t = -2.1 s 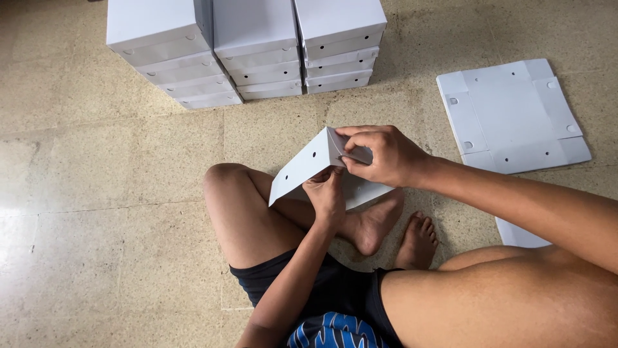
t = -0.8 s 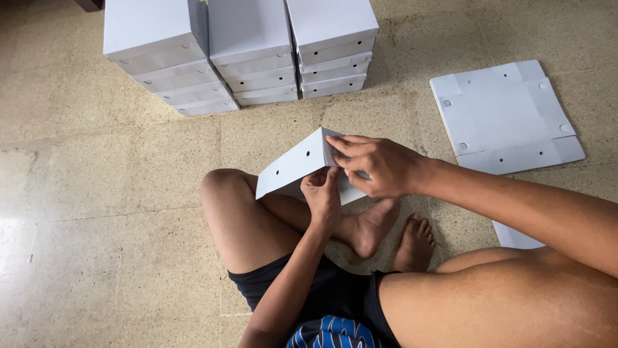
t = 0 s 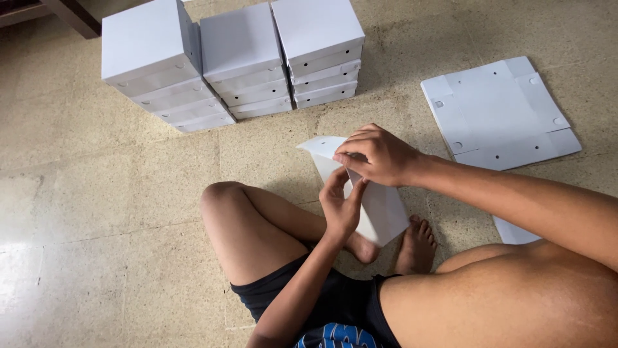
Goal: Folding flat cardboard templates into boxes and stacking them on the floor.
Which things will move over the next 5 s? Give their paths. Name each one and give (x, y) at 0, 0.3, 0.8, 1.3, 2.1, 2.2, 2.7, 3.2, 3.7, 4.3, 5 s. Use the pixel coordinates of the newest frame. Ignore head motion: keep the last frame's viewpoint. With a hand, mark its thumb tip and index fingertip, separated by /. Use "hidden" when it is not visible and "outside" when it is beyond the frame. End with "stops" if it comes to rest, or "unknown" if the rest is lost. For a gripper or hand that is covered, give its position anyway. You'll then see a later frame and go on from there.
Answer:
white cardboard box: (361, 191) (350, 153) (335, 175) (333, 197) (332, 195) (332, 195) (332, 198) (342, 214) (326, 227) (321, 226) (356, 151)
left hand: (369, 180)/(357, 165) (374, 192)/(383, 189) (286, 196)/(273, 175) (325, 170)/(321, 140) (258, 185)/(278, 172) (259, 183)/(258, 167) (260, 189)/(262, 168) (273, 175)/(287, 181) (278, 171)/(296, 178) (279, 180)/(291, 174) (327, 184)/(323, 168)
right hand: (338, 159)/(341, 160) (343, 164)/(349, 117) (361, 152)/(356, 92) (356, 170)/(332, 133) (349, 133)/(343, 130) (343, 131)/(341, 129) (342, 130)/(341, 123) (342, 145)/(352, 159) (336, 150)/(345, 174) (340, 174)/(346, 179) (365, 150)/(366, 145)

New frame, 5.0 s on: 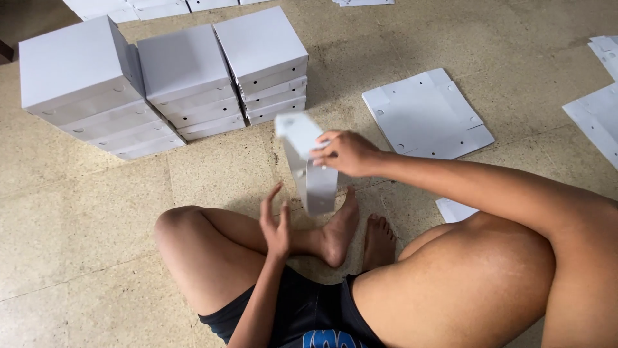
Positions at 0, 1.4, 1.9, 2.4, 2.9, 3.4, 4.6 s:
white cardboard box: (309, 162) (285, 184) stops
left hand: (285, 198)/(279, 183) (314, 209)/(319, 194) (311, 204)/(321, 198) (314, 202)/(322, 204) (314, 202)/(323, 204) (314, 203)/(321, 199) (315, 205)/(319, 196)
right hand: (317, 161)/(317, 156) (317, 214)/(304, 174) (320, 215)/(308, 175) (324, 206)/(334, 196) (327, 203)/(335, 202) (326, 202)/(334, 203) (320, 203)/(325, 196)

